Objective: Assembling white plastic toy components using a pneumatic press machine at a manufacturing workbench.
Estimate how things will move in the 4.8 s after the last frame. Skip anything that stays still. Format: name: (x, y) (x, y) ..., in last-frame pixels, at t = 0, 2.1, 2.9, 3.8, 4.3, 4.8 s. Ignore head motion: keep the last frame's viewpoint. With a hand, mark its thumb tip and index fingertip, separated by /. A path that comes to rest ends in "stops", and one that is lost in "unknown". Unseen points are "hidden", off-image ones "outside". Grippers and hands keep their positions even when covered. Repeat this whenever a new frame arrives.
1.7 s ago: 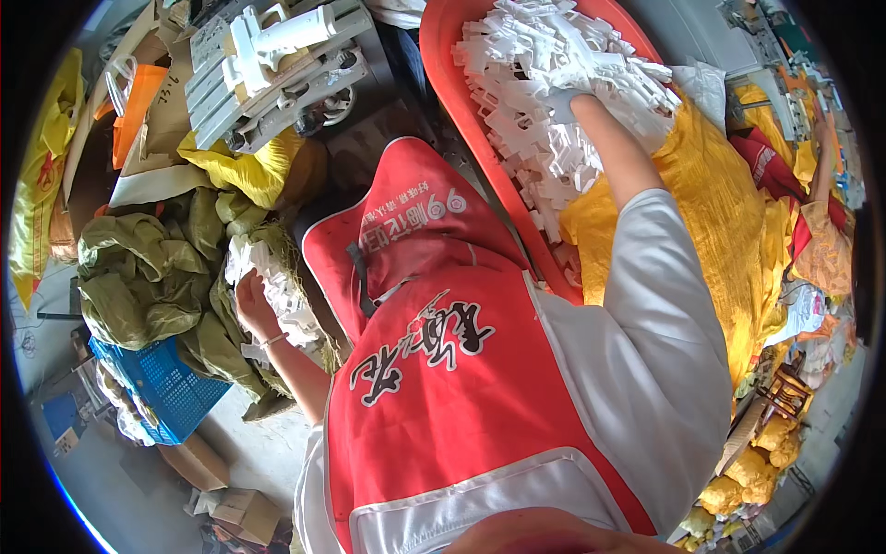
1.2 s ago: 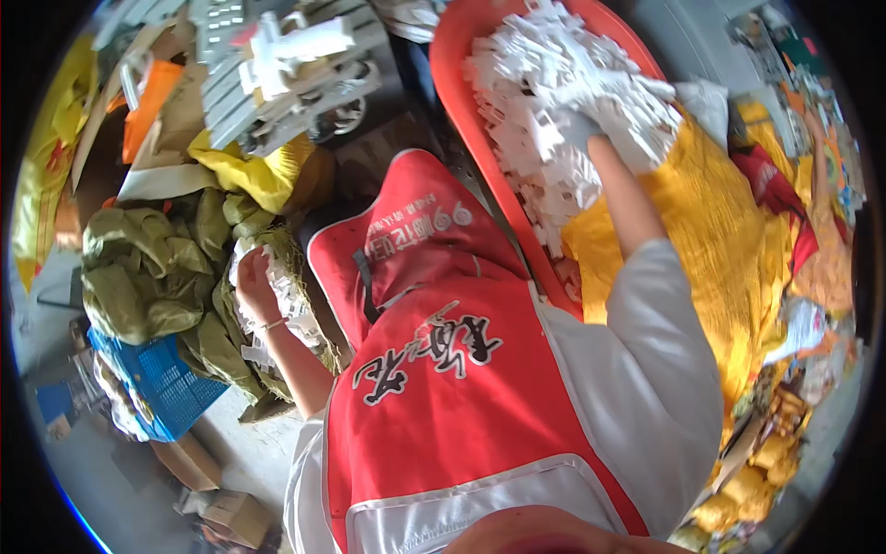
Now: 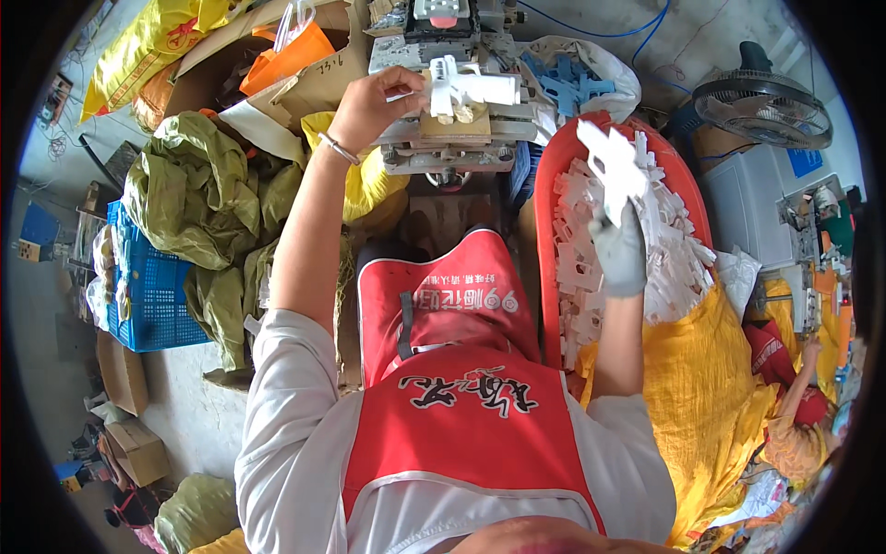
white plastic toy gun shell: (615, 166) (466, 102) (466, 102) (260, 248) (288, 258) hidden
white plastic toy gun shell: hidden (600, 281) (609, 223) (467, 104) (459, 104) (459, 104)
green woven sack of white parts: (263, 305) (263, 305) (263, 305) (263, 305) (263, 305) (288, 291)
left hand: (419, 102)/(417, 91) (368, 258)/(370, 251) (411, 126)/(407, 101) (261, 283)/(253, 272) (291, 274)/(278, 267) (344, 227)/(333, 226)
right hand: (632, 204)/(615, 187) (595, 288)/(599, 273) (614, 257)/(613, 244) (510, 124)/(486, 97) (531, 234)/(523, 208) (507, 299)/(504, 285)

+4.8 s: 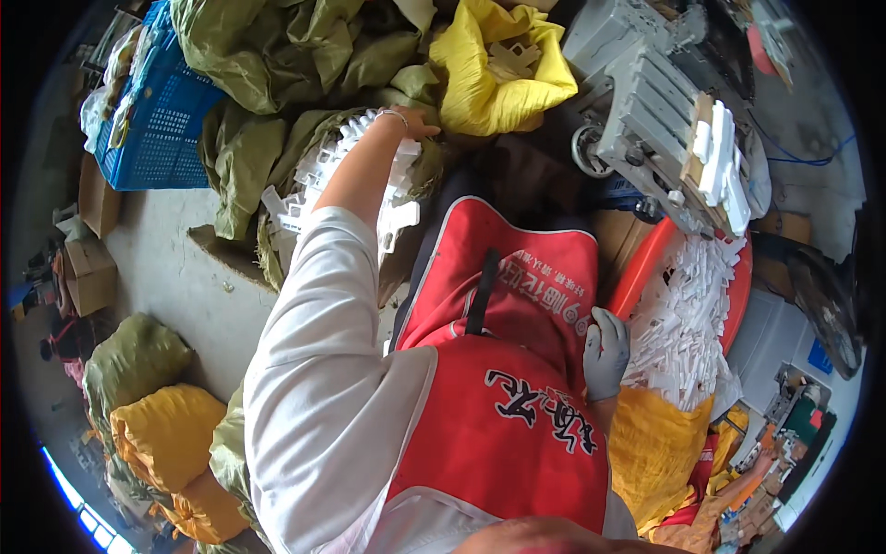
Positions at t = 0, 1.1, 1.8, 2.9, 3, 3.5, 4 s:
white plastic toy gun shell: (721, 161) (721, 161) (721, 161) (721, 161) (721, 161) (687, 93) (444, 110)
white plastic toy gun shell: hidden hidden hidden (677, 322) (692, 323) (744, 183) (722, 163)
green woven sack of white parts: (353, 187) (350, 206) stops
left hand: (436, 132)/(419, 121) (378, 197)/(376, 182) (379, 239)/(382, 220) (631, 126)/(644, 110) (671, 133)/(689, 111) (613, 86)/(622, 62) (401, 148)/(395, 127)
right hand: (594, 326)/(598, 310) (574, 313)/(574, 298) (588, 320)/(589, 311) (671, 339)/(684, 325) (687, 336)/(697, 322) (737, 233)/(753, 217) (731, 261)/(743, 237)

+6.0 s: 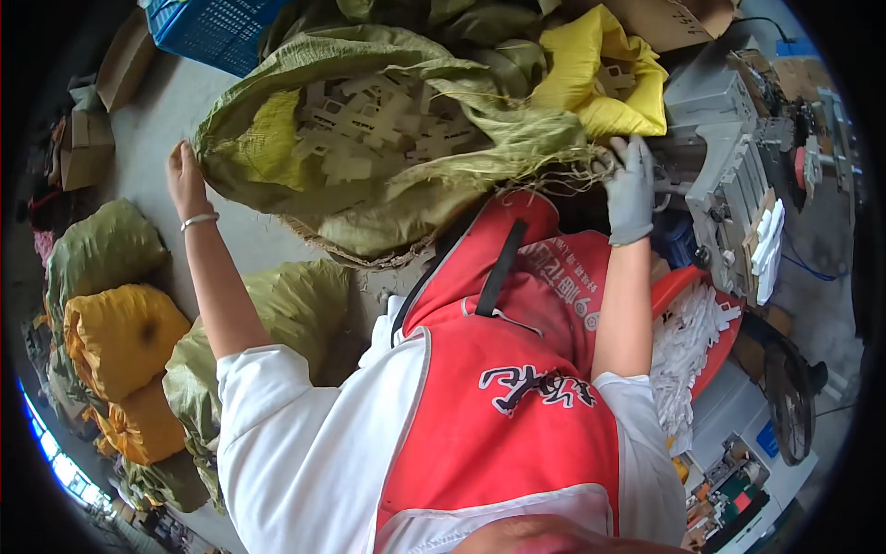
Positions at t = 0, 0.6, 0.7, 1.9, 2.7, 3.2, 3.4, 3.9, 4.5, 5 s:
green woven sack of white parts: (381, 138) (383, 141) (385, 137) (395, 143) (401, 165) (409, 166) (417, 157) (406, 160) (407, 152) (419, 136)
left hand: (181, 145)/(181, 143) (322, 136)/(323, 112) (324, 135)/(325, 109) (294, 67)/(293, 65) (241, 228)/(241, 223) (349, 237)/(345, 225) (370, 209)/(367, 200) (320, 159)/(307, 141) (251, 156)/(263, 152) (393, 139)/(399, 122)
right hand: (629, 140)/(623, 129) (442, 217)/(439, 187) (435, 198)/(430, 160) (536, 96)/(543, 69) (440, 290)/(432, 287) (486, 223)/(481, 218) (501, 203)/(504, 203) (477, 123)/(473, 101) (557, 91)/(550, 58) (422, 247)/(420, 225)

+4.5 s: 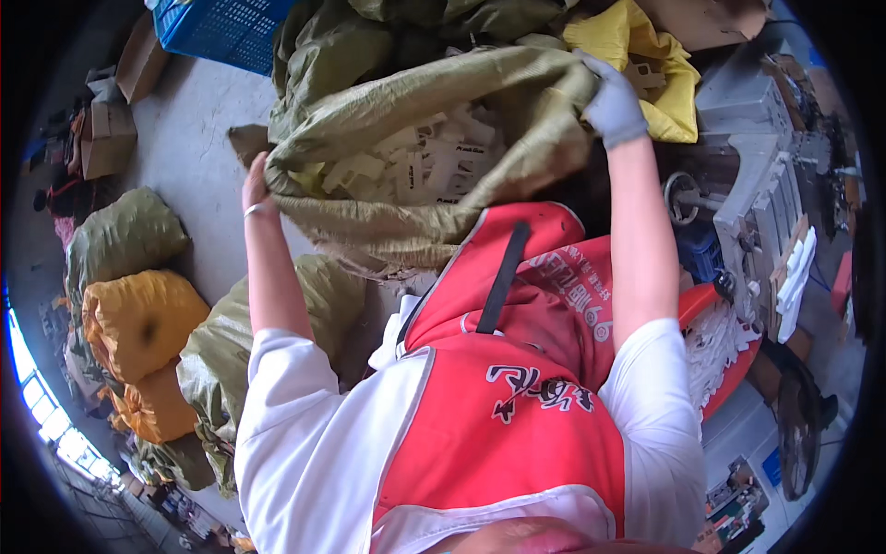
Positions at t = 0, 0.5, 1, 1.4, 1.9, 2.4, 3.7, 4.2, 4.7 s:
green woven sack of white parts: (422, 152) (439, 134) (427, 111) (443, 126) stops
large golden yellow woven sack: hidden (666, 502) (666, 502) (602, 503) (587, 489) (565, 480) hidden hidden (644, 521)
left hand: (266, 152)/(278, 149) (409, 138)/(416, 120) (399, 176)/(400, 166) (464, 163)/(469, 152) (550, 235)/(557, 229) (547, 263)/(555, 259) (558, 269)/(552, 263) (563, 263)/(554, 257) (553, 283)/(555, 276)
right hand: (581, 93)/(572, 56) (434, 251)/(434, 228) (586, 299)/(594, 289) (646, 439)/(665, 441) (665, 472)/(666, 474) (651, 499)/(652, 495) (619, 150)/(608, 136) (642, 151)/(634, 138) (702, 380)/(723, 383)

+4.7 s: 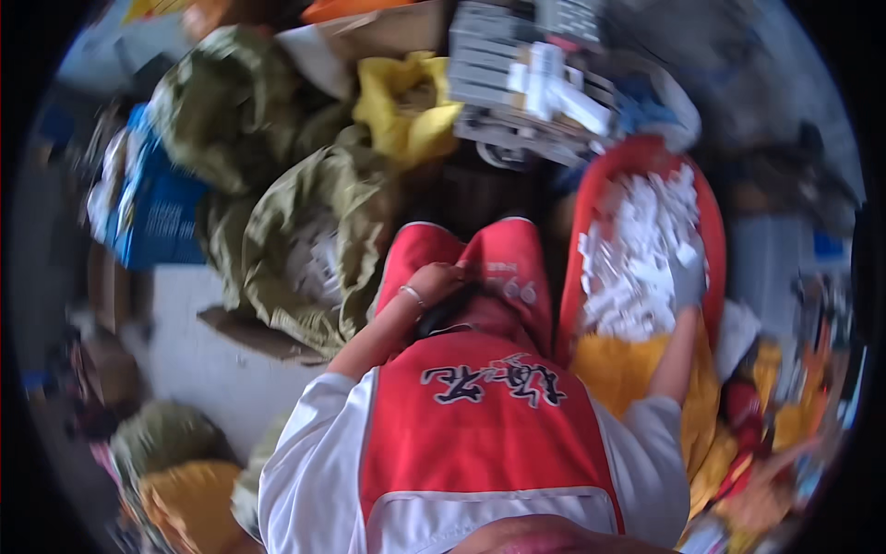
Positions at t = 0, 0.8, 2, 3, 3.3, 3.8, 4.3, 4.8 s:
white plastic toy gun shell: (556, 89) (556, 89) (321, 188) hidden hidden hidden hidden hidden
white plastic toy gun shell: (682, 247) (677, 271) (559, 91) (570, 99) stops
white plastic toy gun shell: hidden hidden hidden (628, 275) (591, 265) (533, 243) (570, 255) (560, 250)
left hand: (461, 287)/(462, 282) (505, 96)/(509, 73) (306, 224)/(298, 213) (350, 236)/(349, 227) (452, 249)/(454, 221) (509, 248)/(510, 235) outside/(530, 551) (557, 466)/(542, 465)
right hand: (674, 254)/(695, 237) (685, 303)/(686, 281) (597, 122)/(588, 96) (628, 284)/(632, 269) (619, 274)/(613, 260) (532, 287)/(560, 252) (565, 279)/(582, 258) (560, 280)/(564, 256)

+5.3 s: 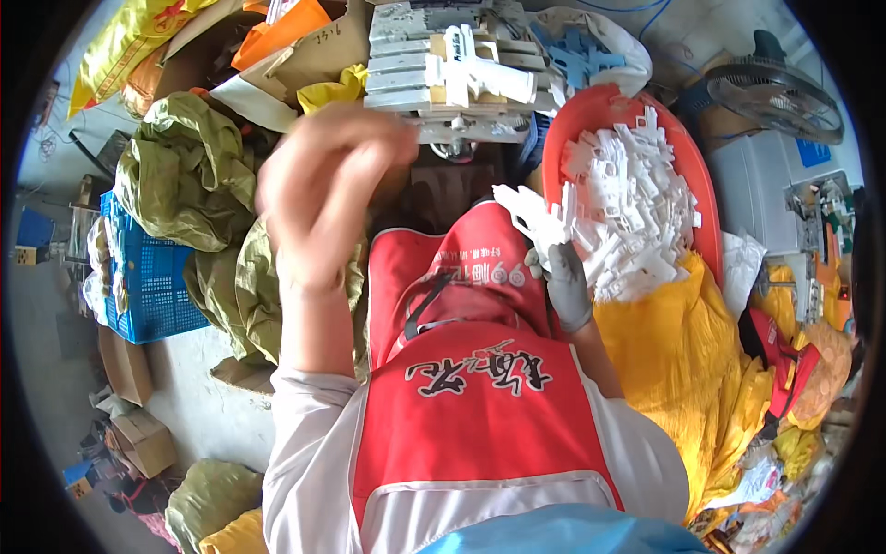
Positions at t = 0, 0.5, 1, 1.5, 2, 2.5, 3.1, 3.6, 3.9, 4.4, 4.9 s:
white plastic toy gun shell: (476, 71) (469, 55) (311, 152) (277, 258) hidden hidden hidden hidden hidden hidden hidden
white plastic toy gun shell: (540, 219) (619, 151) (460, 68) (464, 69) (469, 70) (469, 70) (419, 47) (284, 217) hidden hidden hidden
white plastic toy gun shell: hidden hidden hidden hidden (586, 209) (598, 193) (577, 94) (468, 65) (434, 60) hidden hidden
left hand: (382, 138)/(389, 133) (424, 70)/(427, 45) (296, 195)/(292, 186) (274, 294)/(270, 285) (284, 303)/(281, 296) (354, 123)/(358, 106) (378, 79)/(365, 65) (276, 253)/(269, 247) (267, 283)/(259, 277) (442, 325)/(447, 317) (442, 311)/(445, 307)
right hand: (555, 242)/(535, 242) (626, 181)/(617, 151) (496, 89)/(474, 63) (574, 223)/(575, 207) (584, 231)/(591, 203) (609, 222)/(599, 207) (592, 134)/(592, 109) (512, 88)/(499, 53) (615, 207)/(615, 190) (577, 217)/(577, 203) (467, 321)/(461, 322)

